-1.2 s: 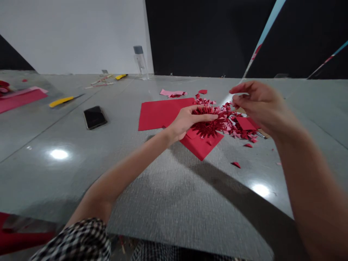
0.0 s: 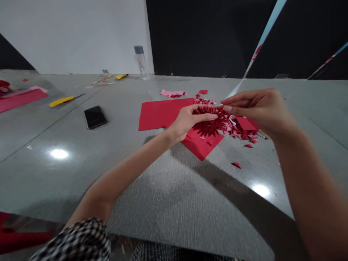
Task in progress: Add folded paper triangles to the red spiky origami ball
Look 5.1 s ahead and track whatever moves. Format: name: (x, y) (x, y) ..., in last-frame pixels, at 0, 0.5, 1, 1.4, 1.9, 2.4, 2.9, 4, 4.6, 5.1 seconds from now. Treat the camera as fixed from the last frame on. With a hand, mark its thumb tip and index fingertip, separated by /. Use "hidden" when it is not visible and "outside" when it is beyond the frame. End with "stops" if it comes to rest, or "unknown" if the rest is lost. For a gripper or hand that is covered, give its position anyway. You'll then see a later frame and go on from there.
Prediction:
red spiky origami ball: (209, 120) (209, 119) (209, 119) (209, 120) (209, 120) (208, 120) (208, 121) (208, 121) (212, 125) (213, 128)
red folded paper triangle: (221, 108) (221, 105) (224, 107) (223, 107) (221, 109) (221, 109) (219, 110) (220, 111) (224, 113) (226, 114)
left hand: (221, 116)/(215, 109) (220, 115)/(215, 108) (222, 116)/(215, 110) (221, 116)/(214, 111) (220, 115)/(214, 110) (221, 117)/(214, 110) (220, 118)/(214, 112) (219, 117)/(214, 112) (221, 118)/(219, 115) (222, 119)/(219, 118)
right hand: (222, 110)/(221, 103) (222, 107)/(223, 100) (223, 109)/(228, 102) (222, 109)/(225, 102) (222, 110)/(221, 102) (222, 111)/(221, 100) (221, 112)/(217, 103) (220, 112)/(220, 106) (222, 113)/(224, 108) (225, 108)/(224, 110)

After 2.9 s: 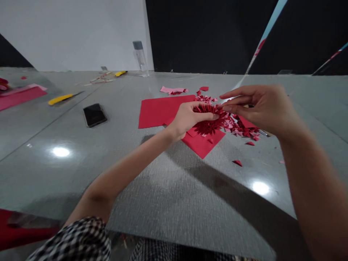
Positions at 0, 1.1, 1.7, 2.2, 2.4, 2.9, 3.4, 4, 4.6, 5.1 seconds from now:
red spiky origami ball: (209, 118) (209, 118) (213, 123) (214, 125) (215, 125) (215, 125) (210, 119) (209, 115) (208, 114) (210, 117)
red folded paper triangle: (221, 107) (222, 108) (227, 110) (228, 111) (228, 110) (228, 109) (224, 106) (222, 102) (220, 105) (220, 106)
left hand: (222, 115)/(215, 109) (221, 114)/(215, 109) (224, 115)/(221, 112) (224, 116)/(220, 115) (225, 116)/(221, 115) (224, 112)/(220, 114) (221, 109)/(216, 107) (225, 111)/(216, 104) (221, 112)/(210, 103) (223, 116)/(218, 107)
right hand: (223, 109)/(218, 99) (222, 109)/(222, 103) (224, 109)/(226, 104) (228, 104)/(226, 107) (230, 104)/(225, 107) (229, 103)/(228, 107) (226, 104)/(225, 103) (224, 106)/(226, 97) (223, 106)/(225, 100) (222, 107)/(224, 103)

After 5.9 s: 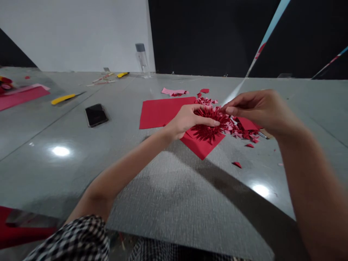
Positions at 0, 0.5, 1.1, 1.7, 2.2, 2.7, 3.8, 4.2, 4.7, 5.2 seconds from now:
red spiky origami ball: (210, 123) (210, 123) (209, 119) (210, 118) (211, 120) (214, 128) (216, 127) (214, 120) (217, 110) (214, 111)
left hand: (223, 122)/(217, 114) (223, 125)/(217, 114) (224, 117)/(214, 108) (222, 115)/(215, 108) (225, 120)/(219, 109) (226, 133)/(223, 120) (229, 129)/(227, 117) (228, 115)/(219, 108) (221, 104)/(216, 96) (221, 99)/(215, 99)
right hand: (222, 111)/(222, 111) (221, 118)/(221, 110) (221, 110)/(222, 108) (221, 109)/(222, 106) (222, 107)/(222, 108) (222, 117)/(223, 114) (229, 117)/(229, 118) (231, 99)/(224, 103) (221, 110)/(214, 109) (218, 111)/(214, 113)

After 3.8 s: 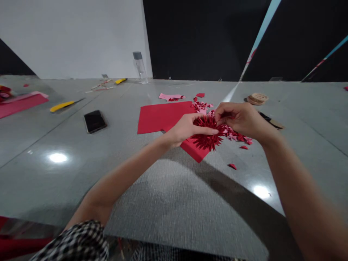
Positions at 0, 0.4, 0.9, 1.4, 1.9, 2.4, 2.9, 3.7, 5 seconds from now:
red spiky origami ball: (208, 132) (205, 126) (208, 117) (205, 118) (207, 116) (207, 117) (208, 111) (206, 113) (210, 108)
left hand: (219, 134)/(217, 123) (217, 121)/(210, 115) (211, 111)/(207, 104) (210, 107)/(206, 107) (214, 113)/(208, 102) (213, 112)/(207, 106) (207, 102)/(205, 104) (204, 103)/(200, 104) (196, 100)/(200, 102)
right hand: (219, 122)/(219, 124) (218, 108)/(214, 110) (210, 118)/(205, 115) (208, 118)/(206, 119) (210, 117)/(209, 115) (208, 120)/(210, 115) (211, 111)/(216, 110) (214, 120)/(214, 109) (221, 100)/(222, 101)

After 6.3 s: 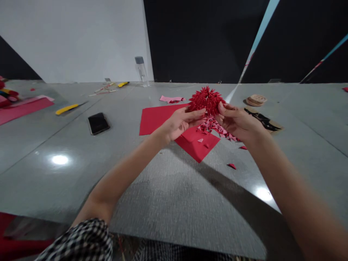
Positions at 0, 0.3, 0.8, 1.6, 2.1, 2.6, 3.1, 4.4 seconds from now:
red spiky origami ball: (207, 103) (206, 105) (206, 109) (207, 106) (205, 101) (210, 96) (212, 97) (216, 102)
left hand: (204, 109)/(204, 108) (208, 115)/(204, 108) (212, 121)/(207, 110) (209, 116)/(203, 109) (211, 112)/(199, 101) (212, 108)/(201, 99) (209, 109)/(201, 101) (202, 114)/(199, 108)
right hand: (213, 107)/(220, 105) (213, 103)/(212, 105) (208, 107)/(211, 110) (211, 104)/(214, 106) (209, 103)/(216, 103) (215, 93)/(218, 97) (218, 95)/(220, 98) (221, 100)/(222, 100)

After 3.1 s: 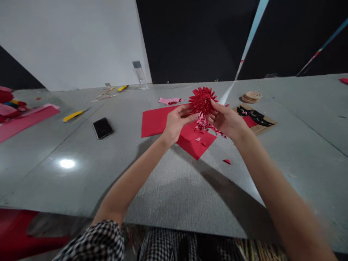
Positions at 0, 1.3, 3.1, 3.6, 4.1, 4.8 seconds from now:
red spiky origami ball: (203, 102) (207, 107) (195, 116) (194, 117) (194, 117) (196, 113)
left hand: (200, 114)/(194, 106) (196, 117)/(193, 112) (184, 102)/(190, 102) (187, 107)/(191, 107) (188, 108)/(190, 106) (186, 103)/(190, 103)
right hand: (209, 100)/(210, 102) (210, 105)/(212, 104) (203, 109)/(208, 115) (201, 111)/(202, 114) (200, 112)/(204, 115) (206, 107)/(207, 111)

